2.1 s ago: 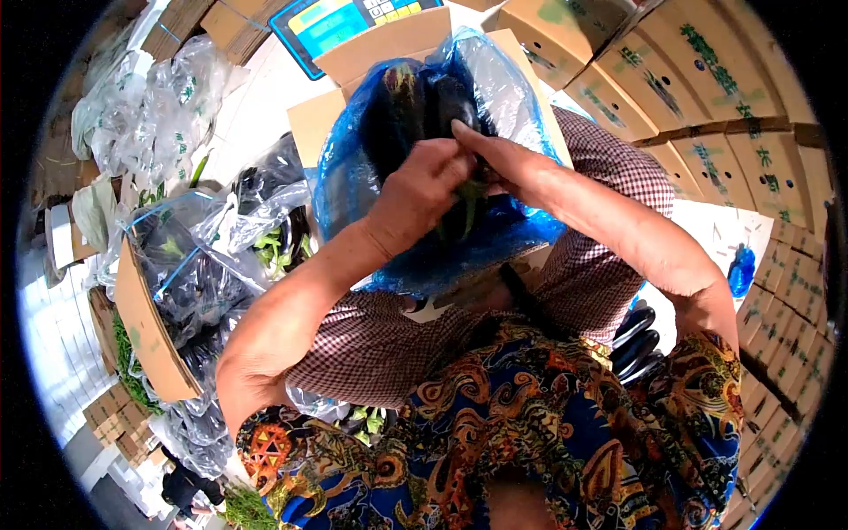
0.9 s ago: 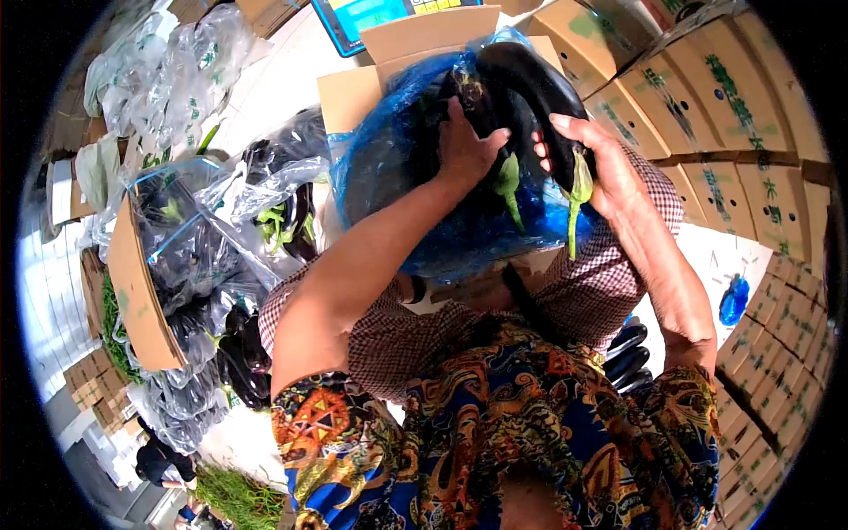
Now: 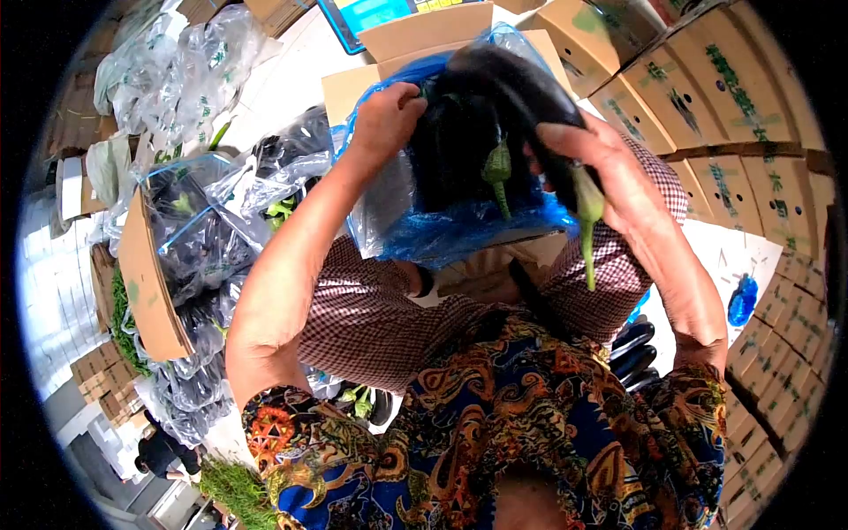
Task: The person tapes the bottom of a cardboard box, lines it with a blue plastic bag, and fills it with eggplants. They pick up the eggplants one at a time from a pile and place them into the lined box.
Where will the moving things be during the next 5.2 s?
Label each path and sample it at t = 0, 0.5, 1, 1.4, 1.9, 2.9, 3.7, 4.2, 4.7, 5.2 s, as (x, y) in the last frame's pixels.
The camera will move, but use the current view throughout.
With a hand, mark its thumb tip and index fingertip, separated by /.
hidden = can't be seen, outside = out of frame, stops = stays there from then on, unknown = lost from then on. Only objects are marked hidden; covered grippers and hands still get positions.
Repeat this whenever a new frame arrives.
long curved dark eggplant: (541, 109) (431, 118) (413, 133) (420, 136) stops
reddish-purple eggplant: hidden hidden hidden hidden hidden hidden (268, 358) (268, 358) (332, 318) (186, 164)
blue plastic liner bag: (453, 172) (460, 158) (448, 156) (427, 154) (432, 164) (391, 200) (419, 185) (444, 165) (464, 191) (464, 191)
clear plastic bag with green print: (281, 175) (281, 175) (281, 175) (281, 175) (281, 175) (281, 175) (326, 221) (275, 174) stops
left hand: (424, 93)/(421, 100) (385, 79)/(363, 51) (375, 88)/(367, 100) (340, 105)/(337, 98) (492, 188)/(505, 178) (445, 183)/(459, 166) (314, 263)/(319, 262) (337, 297)/(327, 292) (360, 333)/(355, 331) (254, 198)/(234, 153)
right hand: (545, 133)/(529, 124) (420, 126)/(420, 120) (408, 168)/(438, 140) (465, 203)/(464, 182) (504, 250)/(511, 241) (454, 237)/(451, 228) (442, 221)/(450, 210) (487, 209)/(489, 194) (499, 207)/(487, 195) (493, 258)/(483, 234)

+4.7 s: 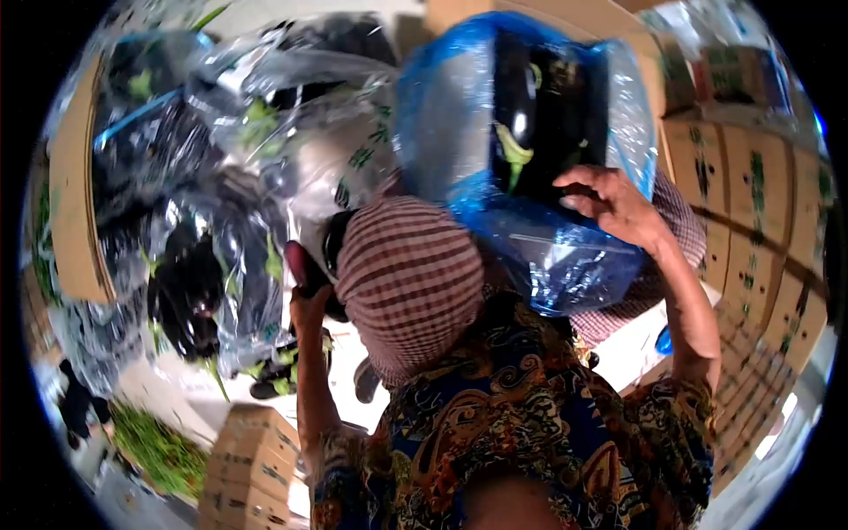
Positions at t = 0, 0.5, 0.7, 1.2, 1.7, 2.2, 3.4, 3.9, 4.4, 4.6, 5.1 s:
reddish-purple eggplant: (305, 269) outside (808, 240) (670, 166) (601, 140) (579, 138) (545, 134) (551, 140) stops
blue plastic liner bag: (530, 166) (530, 166) (530, 166) (530, 166) (530, 166) (530, 166) (530, 166) (530, 166) (530, 135) (533, 135) (541, 158)
left hand: (319, 287)/(309, 283) (413, 57)/outside (607, 119)/(664, 107) (520, 141)/(564, 116) (503, 133)/(530, 123) (497, 128)/(519, 121) (515, 147)/(560, 116) (508, 49)/outside (466, 16)/(459, 3) (500, 5)/(485, 5) (537, 123)/(529, 92)
right hand: (574, 201)/(564, 185) (592, 258)/(573, 227) (612, 228)/(592, 211) (583, 202)/(595, 169) (545, 192)/(559, 162) (568, 170)/(558, 159) (549, 192)/(574, 125) (635, 101)/(648, 81) (613, 60)/(628, 53) (617, 51)/(625, 61) (629, 150)/(639, 121)

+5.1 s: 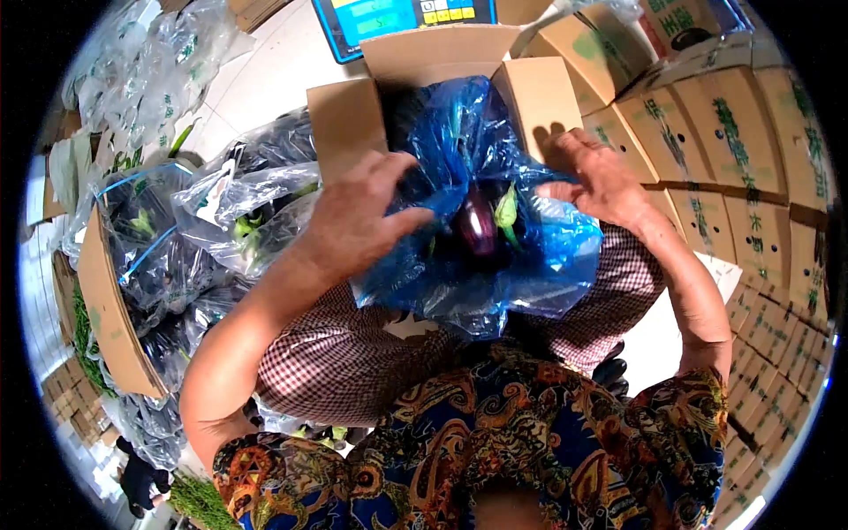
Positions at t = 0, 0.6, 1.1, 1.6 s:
blue plastic liner bag: (474, 212) (470, 216) (470, 178) (465, 164)
left hand: (422, 208)/(411, 176) (413, 306)/(422, 241) (470, 201)/(477, 185) (472, 91)/(474, 89)
right hand: (546, 180)/(553, 140) (570, 316)/(548, 243) (516, 162)/(516, 171) (478, 193)/(506, 143)

